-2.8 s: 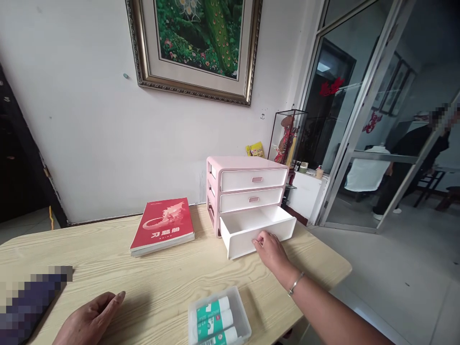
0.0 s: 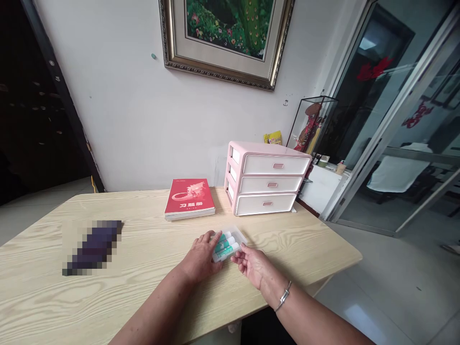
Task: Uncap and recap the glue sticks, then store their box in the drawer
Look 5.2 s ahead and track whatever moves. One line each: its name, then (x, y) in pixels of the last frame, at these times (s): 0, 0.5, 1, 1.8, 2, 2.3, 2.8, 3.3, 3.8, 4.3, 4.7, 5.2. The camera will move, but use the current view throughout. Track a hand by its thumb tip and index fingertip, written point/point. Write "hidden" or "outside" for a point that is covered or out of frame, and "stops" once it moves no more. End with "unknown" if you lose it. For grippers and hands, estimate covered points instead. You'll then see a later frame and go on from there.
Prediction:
green and white glue stick: (226, 246) (226, 246) (226, 246) (226, 246) (226, 246) (226, 246) (226, 246) (223, 254) (229, 240) (184, 232) (192, 223) (189, 218)
left hand: (219, 263)/(222, 232) (219, 264)/(221, 232) (219, 266)/(221, 234) (219, 238)/(220, 232) (216, 224)/(217, 228) (217, 224)/(217, 225) (215, 227)/(215, 224) (214, 227)/(213, 224) (206, 229)/(204, 222) (187, 235)/(185, 232) (189, 227)/(192, 222) (210, 248)/(213, 244)

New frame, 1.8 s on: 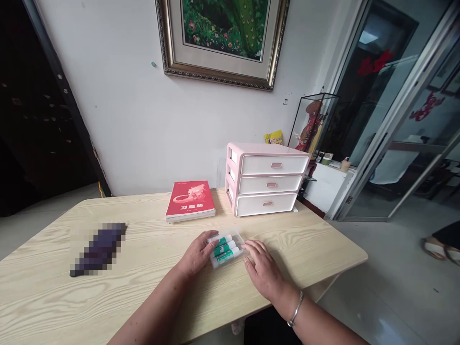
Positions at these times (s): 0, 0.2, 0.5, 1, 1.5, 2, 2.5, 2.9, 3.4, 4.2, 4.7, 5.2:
green and white glue stick: (225, 249) (225, 249) (225, 249) (225, 249) (220, 255) (224, 241) (182, 235) (192, 225) (189, 220) stops
green and white glue stick: (223, 241) (223, 241) (223, 241) (223, 241) (223, 241) (223, 241) (223, 241) (223, 241) (218, 247) (189, 227) stops
green and white glue stick: (227, 256) (227, 256) (227, 256) (227, 256) (227, 256) (227, 256) (227, 256) (227, 256) (227, 256) (227, 256) (227, 256) (212, 258)
left hand: (218, 239)/(220, 234) (215, 225)/(217, 229) (216, 226)/(217, 227) (214, 229)/(215, 226) (213, 229)/(213, 225) (204, 230)/(202, 223) (187, 237)/(186, 234) (190, 229)/(193, 224) (209, 249)/(213, 246) (190, 235)/(187, 228) (191, 231)/(192, 230) (213, 259)/(215, 265)
right hand: (249, 257)/(241, 249) (248, 259)/(238, 259) (241, 251)/(236, 247) unknown

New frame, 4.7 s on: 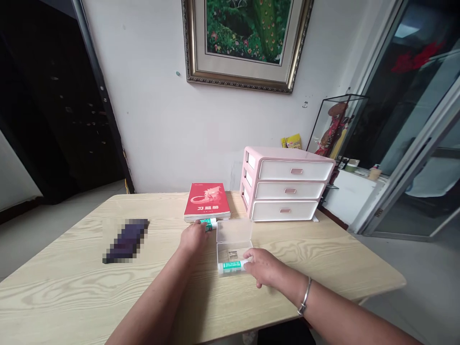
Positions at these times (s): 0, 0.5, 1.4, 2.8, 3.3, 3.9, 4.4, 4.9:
clear plastic hinged box: (234, 252) (232, 252) (235, 251) (291, 248) (295, 242) stops
green and white glue stick: (234, 265) (232, 262) (203, 233) (207, 233) (207, 232) (202, 230) (205, 226) (215, 237)
left hand: (207, 232)/(207, 231) (229, 262)/(230, 268) (205, 237)/(204, 232) (223, 246)/(226, 248) (205, 239)/(206, 231) (208, 233)/(205, 230) (209, 229)/(206, 231) (219, 245)/(220, 245)
right hand: (247, 266)/(243, 258) (244, 257)/(239, 249) (258, 264)/(250, 253) (308, 249)/(302, 239) (279, 245)/(274, 237) (213, 227)/(211, 225) (217, 228)/(210, 239) (217, 231)/(218, 239)

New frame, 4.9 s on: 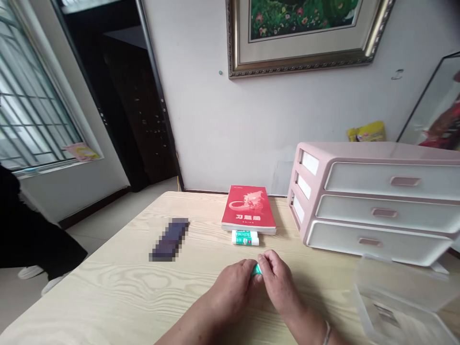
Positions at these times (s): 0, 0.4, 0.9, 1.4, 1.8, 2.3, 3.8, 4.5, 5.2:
green and white glue stick: (245, 234) (245, 234) (245, 234) (245, 234) (245, 234) (245, 234) (245, 234) (246, 239) (260, 257)
green and white glue stick: (245, 241) (245, 241) (245, 241) (245, 241) (247, 240) (248, 236) (249, 245) (259, 256) (259, 256)
green and white glue stick: (256, 269) (251, 277) (246, 263) (264, 259) (268, 259) stops
white glue stick cap: hidden hidden (283, 253) (276, 253) (276, 251) (280, 266) stops
left hand: (261, 277)/(261, 274) (266, 277)/(264, 286) (252, 263)/(250, 265) (243, 252)/(247, 243) (241, 241)/(242, 238) (244, 242)/(243, 238) (246, 249)/(248, 242) (244, 242)/(241, 236) (262, 262)/(261, 261)
right hand: (257, 254)/(258, 265) (261, 260)/(255, 262) (287, 239)/(282, 239) (272, 251)/(269, 240) (271, 251)/(267, 242) (279, 241)/(274, 236) (281, 245)/(278, 248) (279, 245)/(276, 247) (277, 240)/(270, 250)

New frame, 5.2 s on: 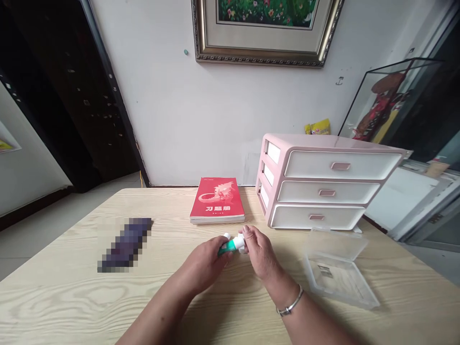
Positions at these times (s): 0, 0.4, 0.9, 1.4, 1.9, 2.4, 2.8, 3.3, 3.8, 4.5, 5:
green and white glue stick: (231, 245) (236, 254) (232, 275) (204, 229) (216, 239) stops
green and white glue stick: (230, 248) (230, 248) (230, 248) (230, 248) (230, 248) (230, 253) (224, 251) (227, 252) (227, 253) (221, 255) (221, 255)
white glue stick cap: hidden hidden (242, 237) (242, 237) (242, 237) (243, 245) (241, 253) (246, 255) (248, 253) (251, 264) (251, 264)
white glue stick cap: (240, 241) (242, 247) hidden hidden hidden hidden hidden hidden hidden (246, 255) (247, 256)
left hand: (231, 250)/(231, 249) (246, 258)/(241, 268) (241, 263)/(239, 278) (210, 227)/(210, 232) (218, 239)/(215, 229) (225, 257)/(226, 236) (219, 258)/(222, 237) (220, 260)/(227, 239) (223, 249)/(221, 235) (217, 242)/(216, 232) (192, 203)/(208, 232)
right hand: (246, 227)/(240, 237) (244, 240)/(235, 242) (243, 253)/(235, 260) (263, 227)/(256, 228) (249, 237)/(247, 231) (245, 248)/(236, 238) (234, 263)/(235, 246) (240, 259)/(237, 249) (241, 256)/(238, 245) (245, 244)/(241, 238) (253, 203)/(242, 231)

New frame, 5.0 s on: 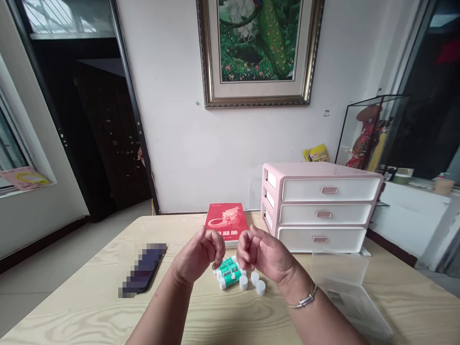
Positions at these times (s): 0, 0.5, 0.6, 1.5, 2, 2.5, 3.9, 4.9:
left hand: (207, 225)/(219, 249) (201, 218)/(205, 259) (200, 218)/(205, 256) (193, 217)/(201, 256) (189, 217)/(199, 254) (190, 217)/(200, 253) (191, 218)/(200, 255) (221, 252)/(220, 257)
right hand: (253, 224)/(246, 248) (257, 214)/(258, 250) (258, 215)/(257, 248) (265, 213)/(258, 246) (264, 212)/(259, 246) (259, 211)/(257, 244) (260, 213)/(258, 246) (255, 254)/(262, 265)

